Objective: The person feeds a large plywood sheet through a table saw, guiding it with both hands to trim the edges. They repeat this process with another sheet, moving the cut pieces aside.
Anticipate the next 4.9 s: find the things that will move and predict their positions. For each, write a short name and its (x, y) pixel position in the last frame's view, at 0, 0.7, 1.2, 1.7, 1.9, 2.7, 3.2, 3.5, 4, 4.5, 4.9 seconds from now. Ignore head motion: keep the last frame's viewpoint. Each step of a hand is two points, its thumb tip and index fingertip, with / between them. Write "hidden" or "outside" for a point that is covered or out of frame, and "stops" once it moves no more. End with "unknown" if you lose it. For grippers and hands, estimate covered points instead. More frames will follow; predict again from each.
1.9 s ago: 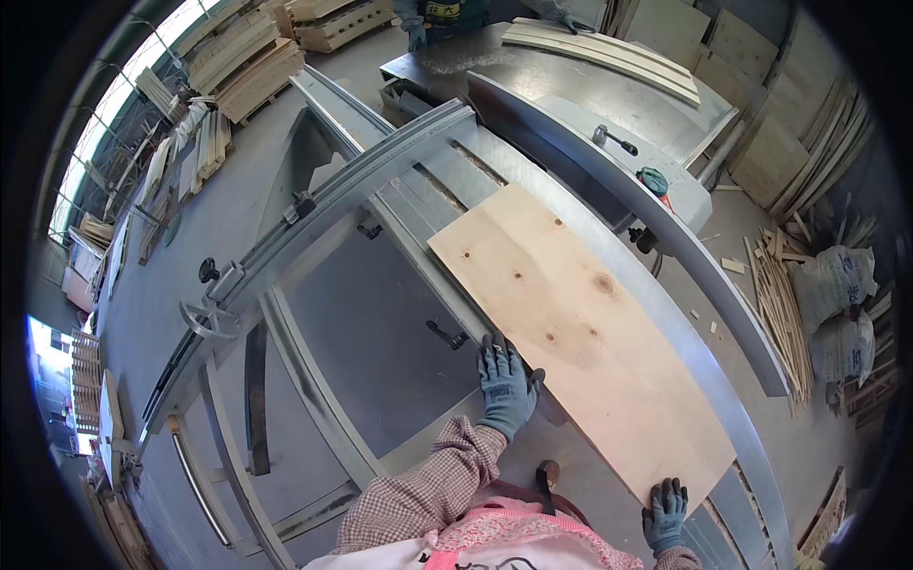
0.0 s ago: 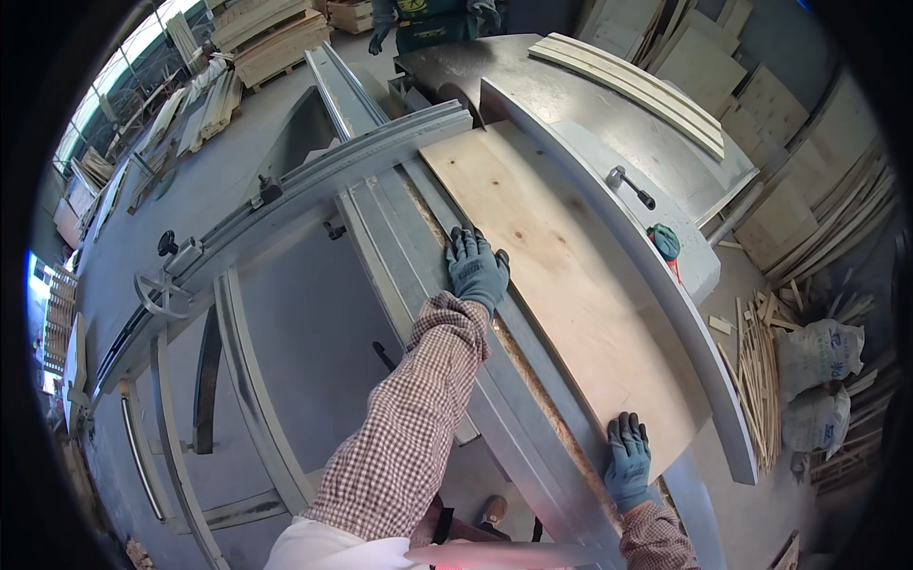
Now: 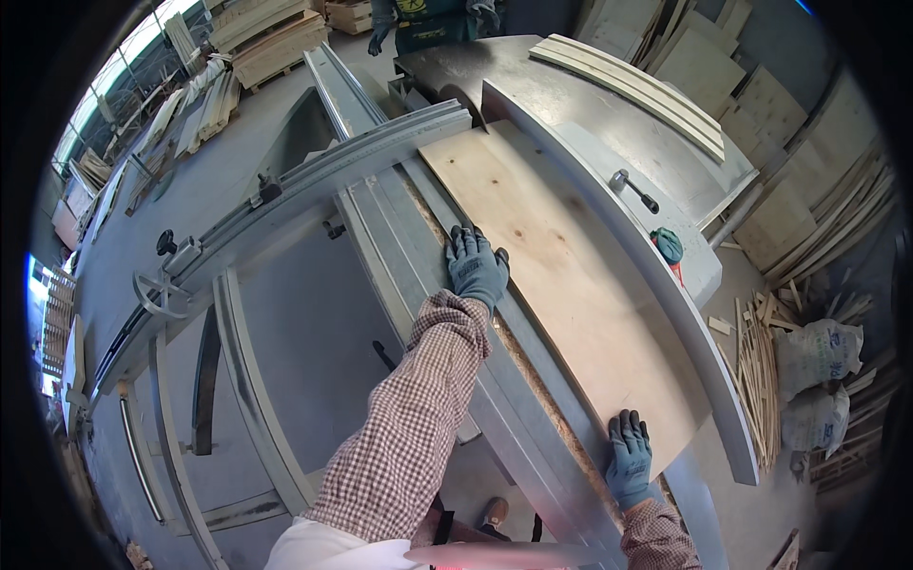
long knotty plywood panel: (573, 274) (587, 295) (591, 323) (611, 332) (606, 327) (579, 422) (571, 426) (578, 415) (572, 409) (591, 389) (605, 311)
metal sliding saw table with frame and crosscut fence: (428, 292) (455, 318) (481, 335) (491, 336) (485, 330) (484, 337) (467, 339) (477, 342) (426, 303) stops
left hand: (501, 252)/(474, 228) (378, 485)/(337, 442) (370, 477)/(326, 433) (365, 467)/(325, 429) (364, 468)/(324, 428) (369, 463)/(335, 427) (361, 451)/(328, 426) (361, 453)/(331, 428) (410, 477)/(386, 442) (543, 402)/(514, 366) (545, 299)/(516, 271)
right hand: (620, 448)/(615, 419) (622, 428)/(613, 400) (617, 423)/(610, 398) (611, 423)/(606, 398) (607, 423)/(606, 398) outside/(614, 556) outside/(620, 556) outside/(625, 553) outside/(625, 555) (620, 558)/(631, 536) (641, 491)/(651, 461)

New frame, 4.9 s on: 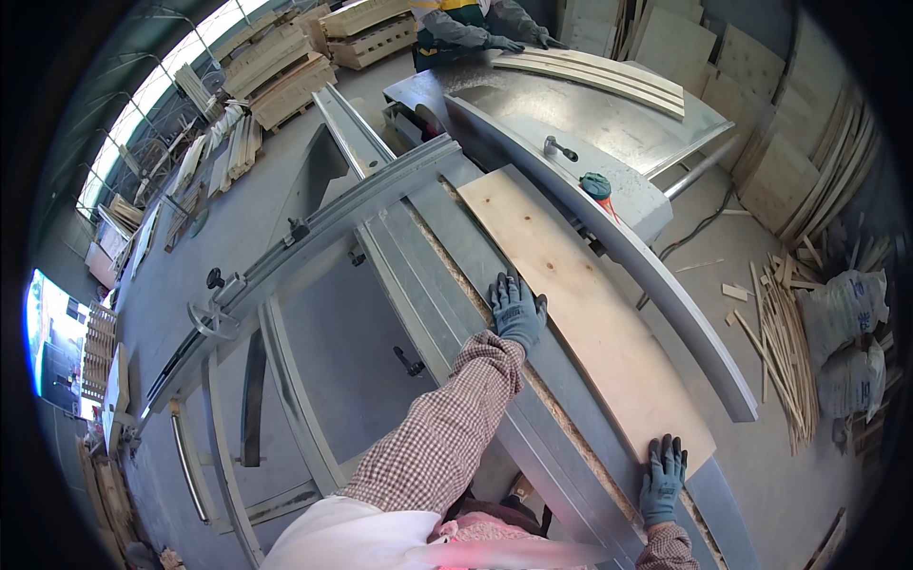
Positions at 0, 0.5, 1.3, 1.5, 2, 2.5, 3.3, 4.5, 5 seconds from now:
long knotty plywood panel: (596, 302) (576, 259) (580, 260) (578, 262) (588, 266) (592, 269) (595, 277) (579, 276) (588, 278)
metal sliding saw table with frame and crosscut fence: (454, 321) (454, 321) (454, 321) (454, 321) (445, 297) (492, 319) (499, 330) (504, 342) (512, 341)
left hand: (542, 298)/(515, 276) (534, 261)/(507, 242) (533, 254)/(508, 237) (534, 252)/(509, 235) (514, 259)/(493, 239) (416, 464)/(386, 427) (404, 451)/(378, 417) (406, 447)/(379, 416) (417, 444)/(390, 412)
right hand: (649, 474)/(656, 443) (648, 425)/(657, 394) (641, 423)/(653, 388) (643, 419)/(653, 385) (647, 407)/(649, 377) (645, 385)/(647, 370) (639, 373)/(640, 369) (635, 383)/(638, 375) (656, 420)/(660, 415)

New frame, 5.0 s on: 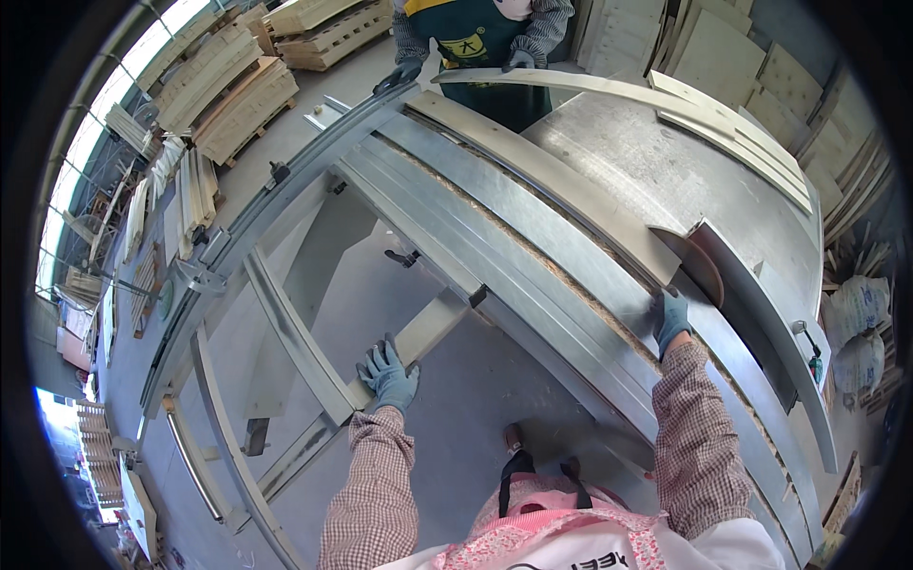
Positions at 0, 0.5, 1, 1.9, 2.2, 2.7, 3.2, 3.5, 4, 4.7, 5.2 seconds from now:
metal sliding saw table with frame and crosscut fence: (492, 249) (497, 253) (497, 243) (788, 384) stops
left hand: (416, 368)/(383, 336) (413, 372)/(379, 339) (401, 368)/(369, 334) (408, 344)/(392, 312) (539, 403)/(545, 372) (615, 510)/(617, 497) (659, 510)/(656, 504) (690, 517)/(687, 518) outside outside unknown
right hand: (652, 290)/(656, 287) (659, 303)/(660, 300) (658, 405)/(663, 388) outside outside outside outside outside outside outside unknown

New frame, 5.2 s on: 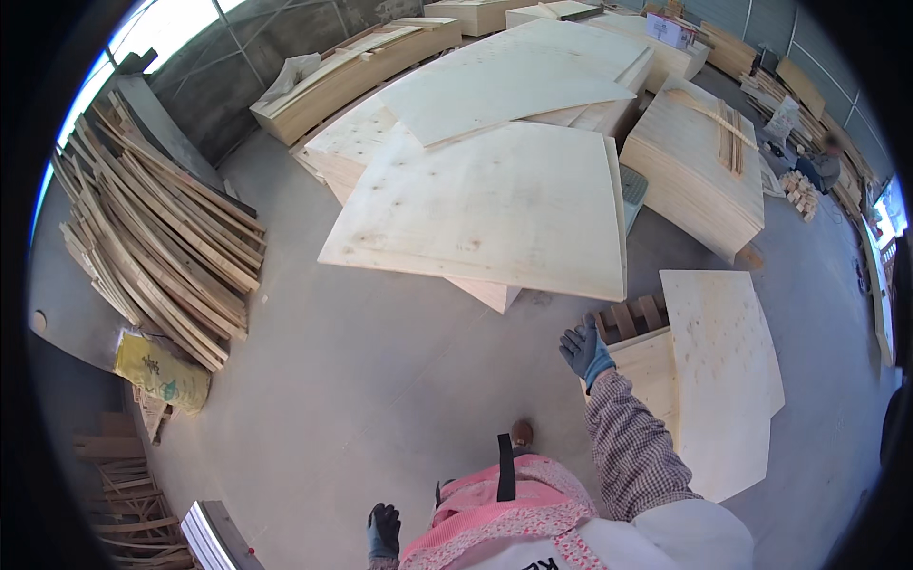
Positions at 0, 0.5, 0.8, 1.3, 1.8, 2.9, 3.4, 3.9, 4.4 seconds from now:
large square plywood sheet: (485, 202) (471, 195) (423, 225) (429, 259) (429, 314) outside hidden hidden hidden
left hand: (375, 509)/(380, 504) (341, 405)/(354, 405) (337, 290)/(365, 291) (360, 340)/(377, 340) (358, 431)/(385, 432) (522, 500)/(543, 511) outside outside outside
right hand: (588, 315)/(572, 326) (561, 292)/(561, 298) (443, 351)/(444, 352) (480, 423)/(467, 431) (599, 341)/(596, 353) unknown

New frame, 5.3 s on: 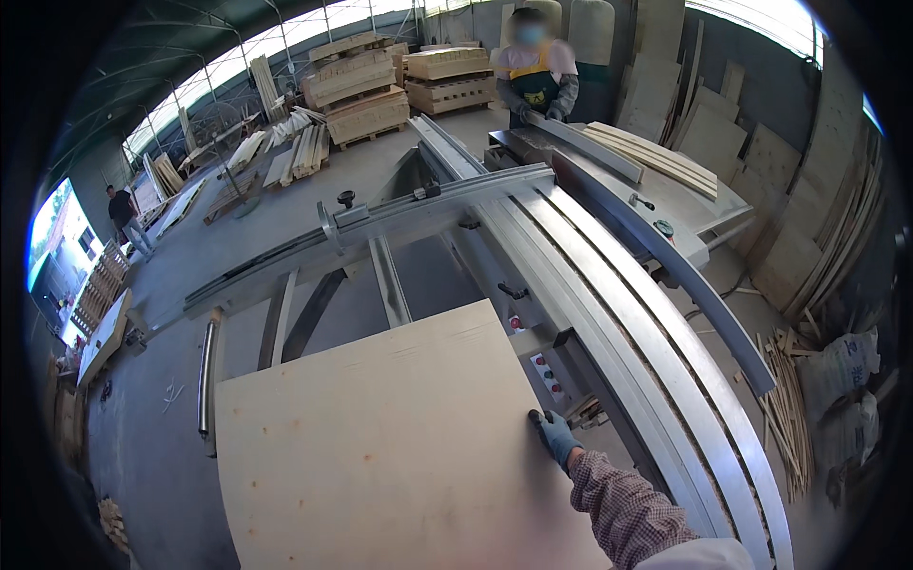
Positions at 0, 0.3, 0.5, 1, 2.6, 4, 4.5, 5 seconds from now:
large square plywood sheet: (392, 449) (394, 450) (397, 448) (411, 446) (369, 419) (387, 376) (398, 340) (398, 340)
left hand: (375, 510)/(399, 495) (379, 515)/(404, 500) (382, 518)/(407, 503) (384, 529)/(408, 515) (307, 561)/(326, 552) (476, 435)/(502, 423) (465, 342)/(485, 338) (520, 332)/(537, 331)
right hand: (531, 412)/(536, 423) (560, 471)/(560, 484) (592, 522)/(588, 531) (605, 511)/(604, 516) (447, 512)/(442, 527) (732, 227)/(720, 237) (712, 192)/(696, 208) (680, 195)/(671, 197)

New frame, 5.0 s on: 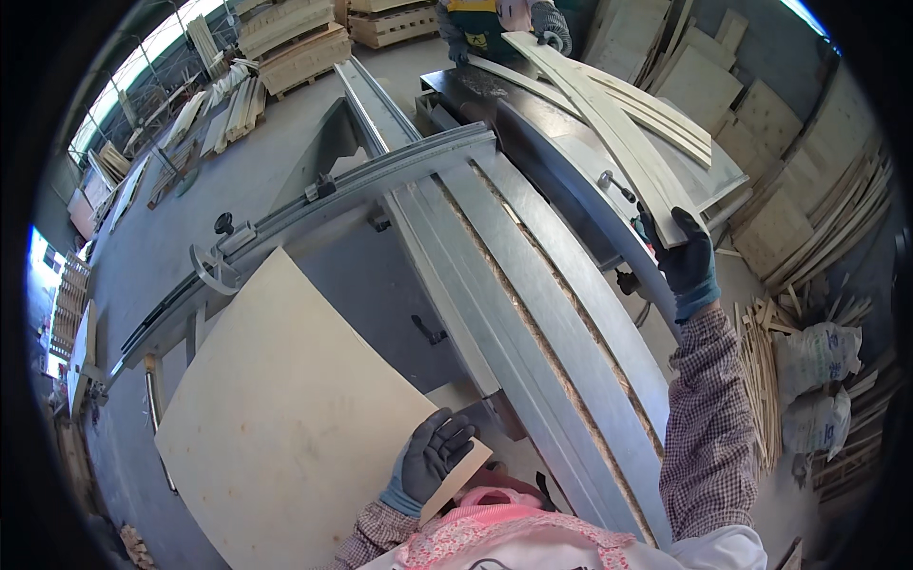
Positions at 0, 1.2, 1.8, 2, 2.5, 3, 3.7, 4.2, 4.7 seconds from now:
narrow plywood strips: (613, 125) (655, 317) (644, 297) (639, 285) (615, 245) (603, 231) (567, 208) (542, 194) (534, 173)
metal sliding saw table with frame and crosscut fence: (492, 306) (492, 306) (492, 306) (492, 306) (492, 306) (492, 306) (492, 306) (464, 285) (466, 277)
left hand: (423, 426)/(448, 413) (633, 352)/(615, 323) (635, 323)/(608, 299) (623, 307)/(595, 283) (599, 271)/(572, 250) (614, 290)/(590, 265) (565, 291)/(546, 263) (467, 295)/(439, 267) (471, 293)/(444, 263)
right hand: (679, 213)/(663, 207) (722, 456)/(714, 456) (707, 437)/(702, 445) (694, 422)/(694, 426) (676, 387)/(676, 393) (662, 357)/(660, 365) (636, 300)/(641, 309) (623, 283)/(633, 297) (613, 259)/(628, 276)

